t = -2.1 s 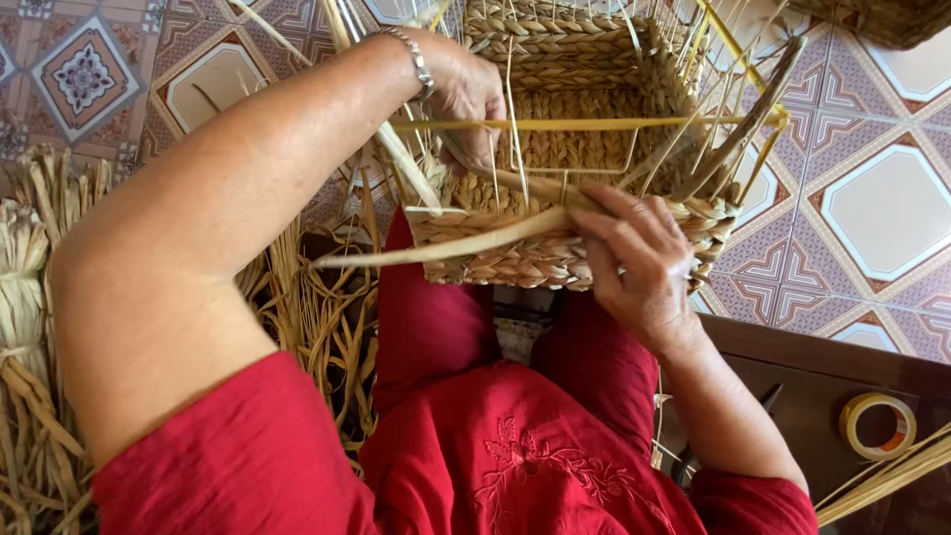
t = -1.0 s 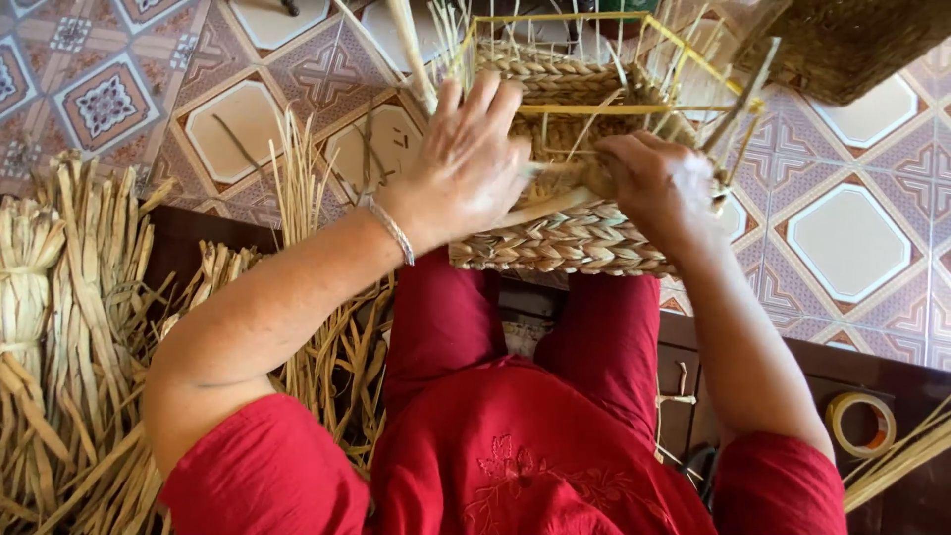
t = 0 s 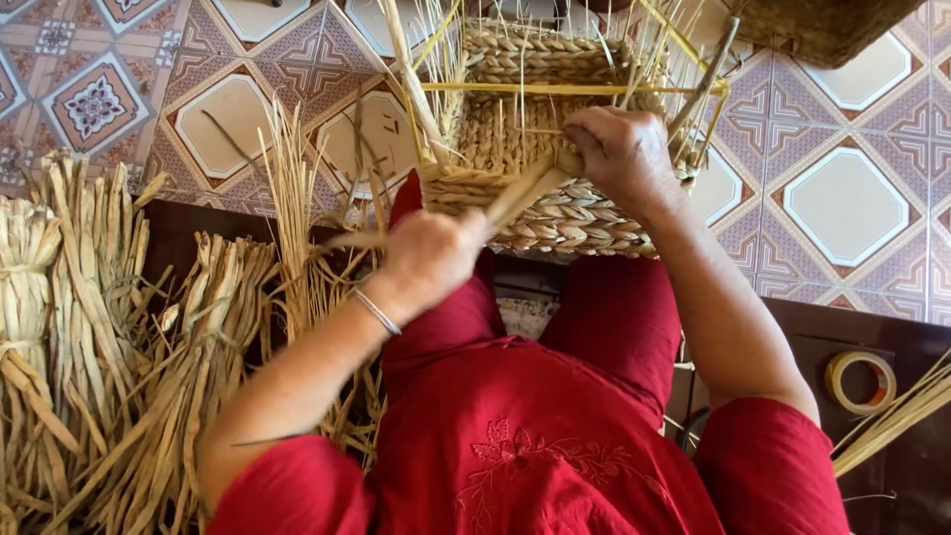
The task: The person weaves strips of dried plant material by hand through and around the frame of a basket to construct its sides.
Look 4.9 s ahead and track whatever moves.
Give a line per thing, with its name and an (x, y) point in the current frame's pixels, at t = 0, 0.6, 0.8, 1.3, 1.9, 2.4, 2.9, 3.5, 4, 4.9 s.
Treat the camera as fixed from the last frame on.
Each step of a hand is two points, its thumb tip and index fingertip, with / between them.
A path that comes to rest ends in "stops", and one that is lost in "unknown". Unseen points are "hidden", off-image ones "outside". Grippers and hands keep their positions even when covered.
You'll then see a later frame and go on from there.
rectangular woven basket with yellow frame: (557, 134) (561, 137) (570, 133) (574, 142) (585, 133) (583, 133) (579, 130) (582, 133) (584, 135) (574, 138)
left hand: (491, 223)/(470, 242) (470, 236)/(468, 165) (499, 230)/(493, 185) (525, 177)/(524, 180) (558, 220)/(561, 200) (482, 179)/(494, 153) (508, 179)/(502, 161) (527, 176)/(523, 177) (468, 171)/(462, 160) (528, 153)/(526, 128)
right hand: (567, 124)/(570, 130) (624, 137)/(606, 117) (652, 134)/(639, 121) (568, 169)/(566, 157) (559, 156)/(556, 154) (562, 145)/(578, 137) (553, 188)/(542, 156) (562, 163)/(564, 159) (541, 158)/(546, 168) (535, 163)/(533, 153)

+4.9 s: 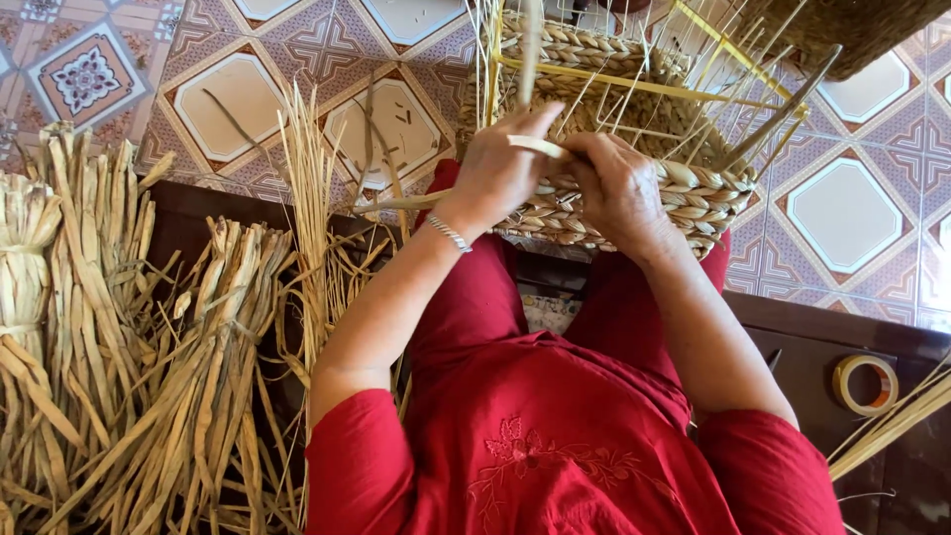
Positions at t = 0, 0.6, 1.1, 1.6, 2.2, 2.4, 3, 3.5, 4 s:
rectangular woven basket with yellow frame: (612, 131) (620, 129) (574, 152) (543, 143) (567, 148) (590, 150) (611, 142) (613, 147) (621, 138)
long twisted dried plant strip: hidden hidden hidden hidden (352, 163) (327, 199) (362, 179) (393, 237) (373, 288)
left hand: (562, 144)/(562, 119) (515, 152)/(499, 130) (505, 165)/(500, 165) (259, 224)/(252, 223) (348, 183)/(341, 173) (488, 189)/(483, 185) (561, 187)/(548, 169) (485, 221)/(491, 203) (528, 162)/(516, 149)
right hand: (571, 155)/(571, 145) (568, 160)/(561, 152) (580, 153)/(581, 173) (578, 161)/(576, 172) (563, 173)/(559, 172) (567, 189)/(565, 185) (573, 175)/(572, 174) (553, 170)/(540, 162) (557, 177)/(556, 167)

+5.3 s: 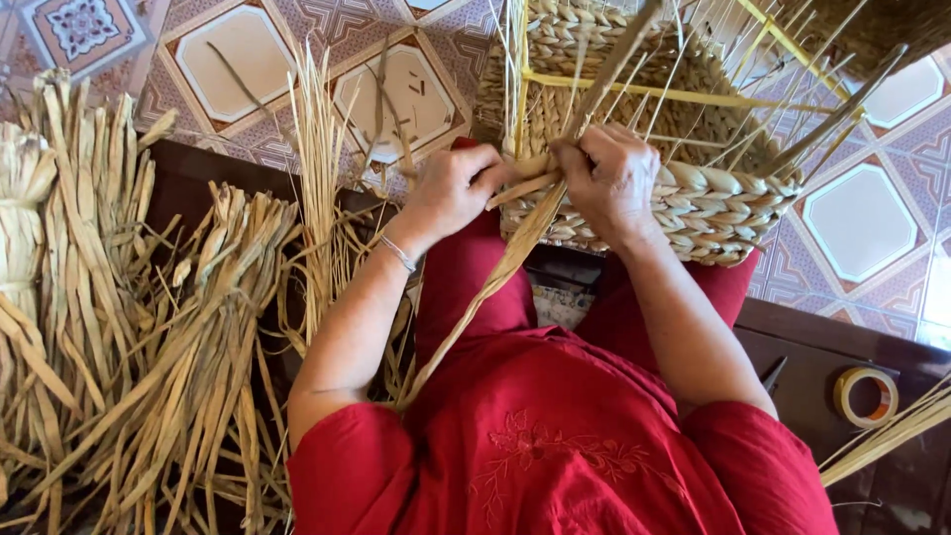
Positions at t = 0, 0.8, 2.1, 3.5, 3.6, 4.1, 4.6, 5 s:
rectangular woven basket with yellow frame: (639, 131) (624, 129) (619, 134) (619, 127) (624, 128) (627, 128) (620, 130) (615, 131)
long twisted dried plant strip: (483, 293) (438, 269) (475, 267) (481, 60) (495, 58) (551, 36) (471, 156) (465, 171)
left hand: (511, 169)/(504, 171) (523, 208)/(511, 168) (503, 180)/(503, 161) (512, 161)/(500, 154) (512, 170)/(501, 166) (507, 110)/(522, 76) (440, 129)/(452, 130) (423, 144)/(428, 144)
right hand: (555, 138)/(570, 155) (539, 185)/(528, 172) (530, 171)/(515, 138) (546, 136)/(544, 119) (551, 132)/(548, 112) (497, 153)/(527, 145) (512, 139)/(519, 121) (508, 139)/(518, 127)

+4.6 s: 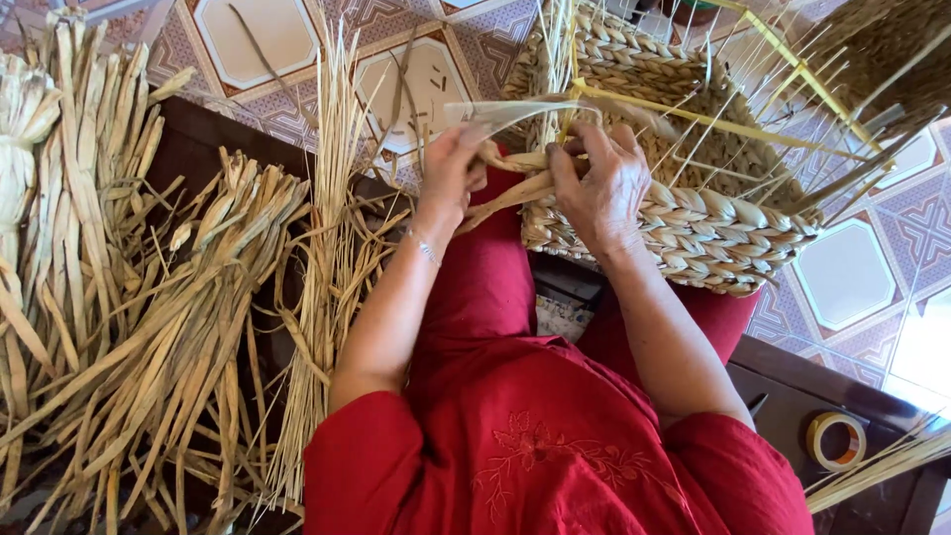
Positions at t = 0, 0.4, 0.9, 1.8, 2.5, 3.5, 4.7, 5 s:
rectangular woven basket with yellow frame: (669, 156) (662, 156) (657, 158) (703, 164) (683, 114) (639, 130) (660, 120) (633, 119)
long twisted dried plant strip: (513, 160) (504, 174) (419, 171) (519, 153) (601, 238) (626, 257) (650, 334) (636, 315)
left hand: (485, 130)/(494, 132) (466, 142)/(468, 143) (518, 212)/(522, 206) (481, 147)/(477, 114) (456, 75)/(433, 70) (481, 92)/(446, 38) (741, 204)/(777, 175) (705, 171)/(725, 171)
right hand: (560, 150)/(569, 134) (554, 149)/(567, 139) (556, 155)/(563, 134) (564, 147)/(576, 135) (945, 100)/outside (793, 195)/(807, 181) (773, 187)/(771, 186) (776, 182)/(775, 186)

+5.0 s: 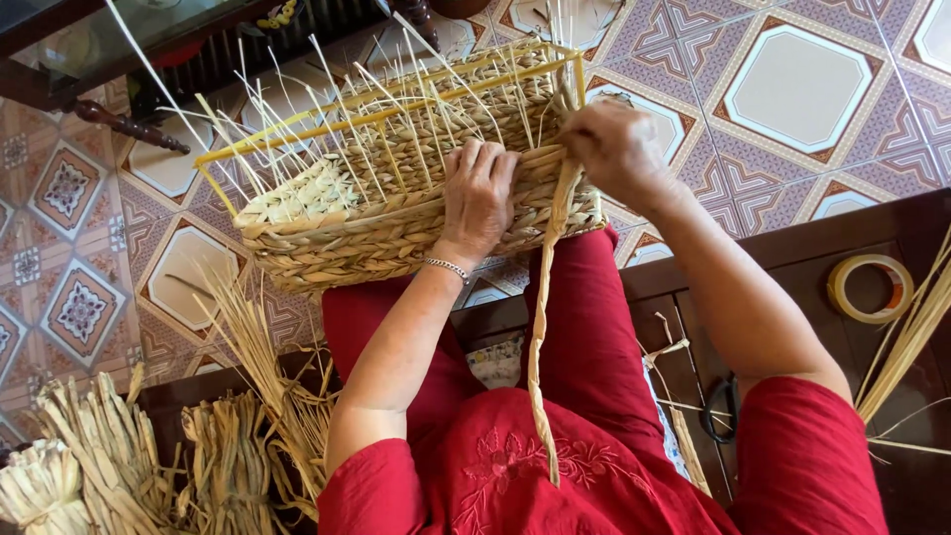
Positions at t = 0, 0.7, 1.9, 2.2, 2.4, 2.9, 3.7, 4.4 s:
long twisted dried plant strip: (541, 305) (441, 149) (468, 97) (461, 85) (432, 101) (411, 113) (524, 168) (517, 172)
left hand: (504, 165)/(515, 155) (525, 156)/(524, 143) (512, 158)/(509, 153) (546, 157)/(543, 147) (552, 155)/(548, 143) (531, 145)/(523, 137) (496, 195)/(499, 178) (486, 174)/(501, 161)
right hand: (562, 132)/(564, 134) (558, 149)/(549, 138) (563, 126)/(558, 133) (561, 123)/(556, 127) (552, 133)/(550, 137) (538, 153)/(547, 155) (554, 138)/(558, 111) (532, 170)/(529, 156)

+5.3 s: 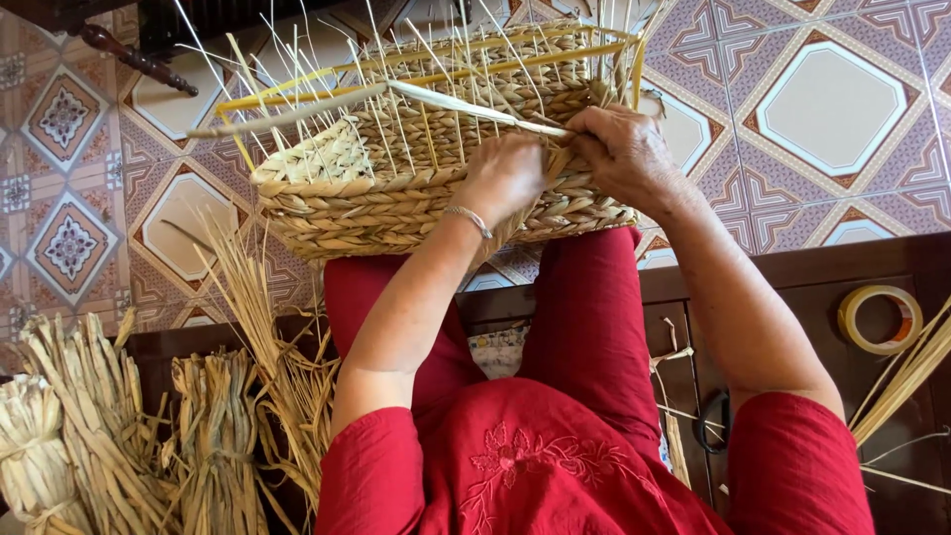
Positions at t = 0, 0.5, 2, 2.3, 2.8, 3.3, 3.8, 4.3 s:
rectangular woven basket with yellow frame: (441, 144) (440, 149) (512, 161) (504, 150) (496, 187) (434, 186) (462, 180) (460, 176)
long twisted dried plant strip: (513, 226) (520, 212) (598, 239) (611, 214) (584, 257) (517, 281) (538, 275) (540, 201)
long flat dried plant strip: hidden hidden hidden hidden (251, 310) (397, 251) (370, 223) (385, 242)
left hand: (531, 168)/(525, 168) (524, 142)/(530, 143) (276, 274)/(265, 267) (232, 380)/(216, 382) (248, 326)/(240, 317) (548, 202)/(534, 192) (563, 199)/(566, 179) (503, 208)/(511, 191)
right hand: (574, 137)/(573, 135) (569, 139)/(563, 133) (640, 149)/(641, 143) (641, 146)/(645, 145) (643, 156)/(638, 154) (570, 207)/(573, 201) (590, 163)/(598, 156) (570, 184)/(561, 170)

